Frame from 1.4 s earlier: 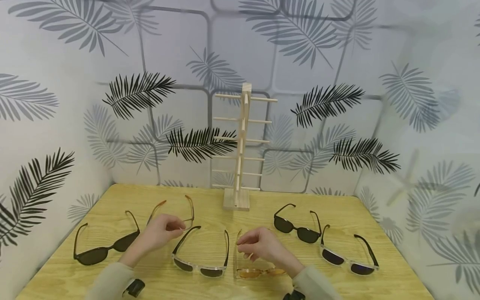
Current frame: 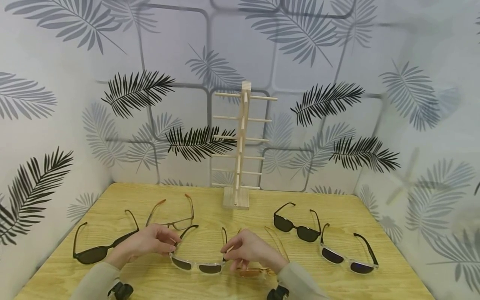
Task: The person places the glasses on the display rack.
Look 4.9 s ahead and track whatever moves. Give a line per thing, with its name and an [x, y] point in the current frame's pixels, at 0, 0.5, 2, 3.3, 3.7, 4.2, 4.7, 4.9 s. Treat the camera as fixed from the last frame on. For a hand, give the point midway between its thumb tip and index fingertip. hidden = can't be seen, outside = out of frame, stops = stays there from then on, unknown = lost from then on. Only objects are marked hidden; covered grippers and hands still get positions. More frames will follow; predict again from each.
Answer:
clear-framed sunglasses with black arms: [196, 264] [200, 259] [224, 239] [231, 219] [233, 215] [234, 209] [235, 203] [236, 203]
left hand: [185, 236] [185, 232] [206, 216] [216, 199] [217, 196] [218, 191] [218, 187] [219, 187]
right hand: [225, 246] [228, 239] [249, 222] [254, 205] [255, 201] [255, 196] [256, 191] [256, 190]

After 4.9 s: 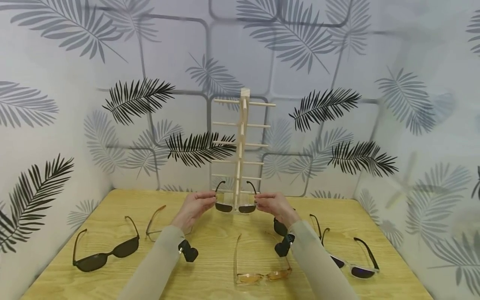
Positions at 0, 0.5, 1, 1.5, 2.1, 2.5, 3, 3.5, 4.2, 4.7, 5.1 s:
left hand: [219, 192] [218, 191] [219, 192] [217, 192] [219, 197] [223, 208] [232, 226] [236, 241] [239, 252] stops
right hand: [256, 195] [255, 195] [256, 195] [258, 194] [262, 201] [264, 212] [271, 226] [279, 236] [282, 249] stops

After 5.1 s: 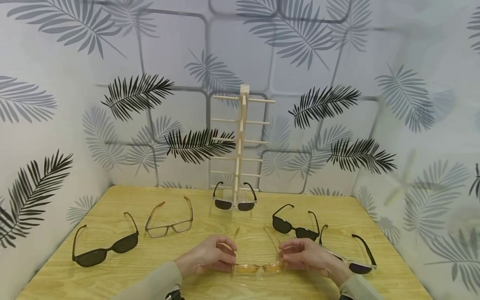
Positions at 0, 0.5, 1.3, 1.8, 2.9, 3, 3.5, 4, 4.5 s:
orange-tinted glasses: [260, 267] [256, 260] [250, 249] [246, 244] [237, 224] [236, 221] [235, 211] [235, 203] [235, 198]
left hand: [239, 246] [235, 238] [227, 229] [225, 224] [217, 202] [217, 201] [216, 192] [216, 186] [217, 182]
right hand: [279, 244] [277, 239] [272, 232] [270, 227] [263, 207] [262, 206] [260, 198] [261, 191] [260, 186]

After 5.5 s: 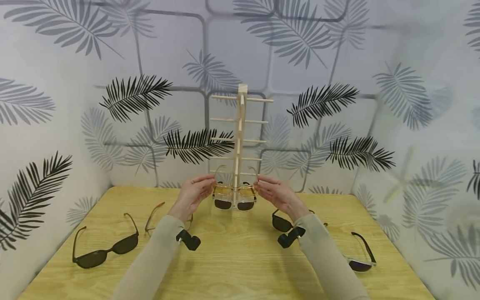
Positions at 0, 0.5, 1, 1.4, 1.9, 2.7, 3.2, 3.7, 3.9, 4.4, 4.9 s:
left hand: [217, 175] [218, 174] [218, 174] [217, 174] [213, 174] [205, 187] [191, 191] [176, 196] [169, 198] [159, 206] [158, 208]
right hand: [259, 177] [258, 177] [257, 177] [258, 177] [262, 180] [246, 194] [229, 205] [217, 210] [212, 211] [204, 213] [202, 211]

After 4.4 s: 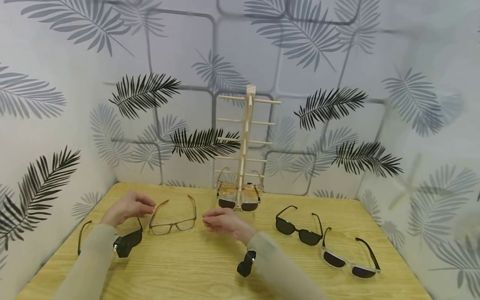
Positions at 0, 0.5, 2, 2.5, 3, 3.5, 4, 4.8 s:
thin-framed clear eyeglasses with orange tips: [173, 224] [173, 224] [177, 219] [176, 212] [179, 208] [192, 202] [209, 199] [230, 188]
left hand: [163, 203] [163, 206] [168, 200] [165, 195] [166, 191] [177, 187] [192, 184] [212, 174]
right hand: [208, 212] [206, 210] [204, 205] [205, 198] [210, 193] [222, 189] [236, 186] [255, 176]

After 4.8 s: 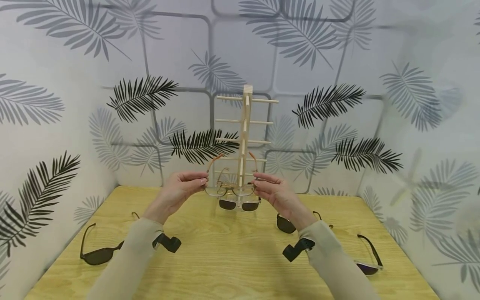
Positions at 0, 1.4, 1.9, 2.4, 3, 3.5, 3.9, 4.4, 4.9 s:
thin-framed clear eyeglasses with orange tips: [229, 188] [240, 173] stops
left hand: [211, 175] [222, 163] [224, 160] [224, 161] [221, 161] [219, 163] [214, 172] [204, 182] [188, 195]
right hand: [254, 176] [263, 165] [263, 163] [263, 165] [266, 165] [262, 168] [256, 177] [240, 189] [220, 202]

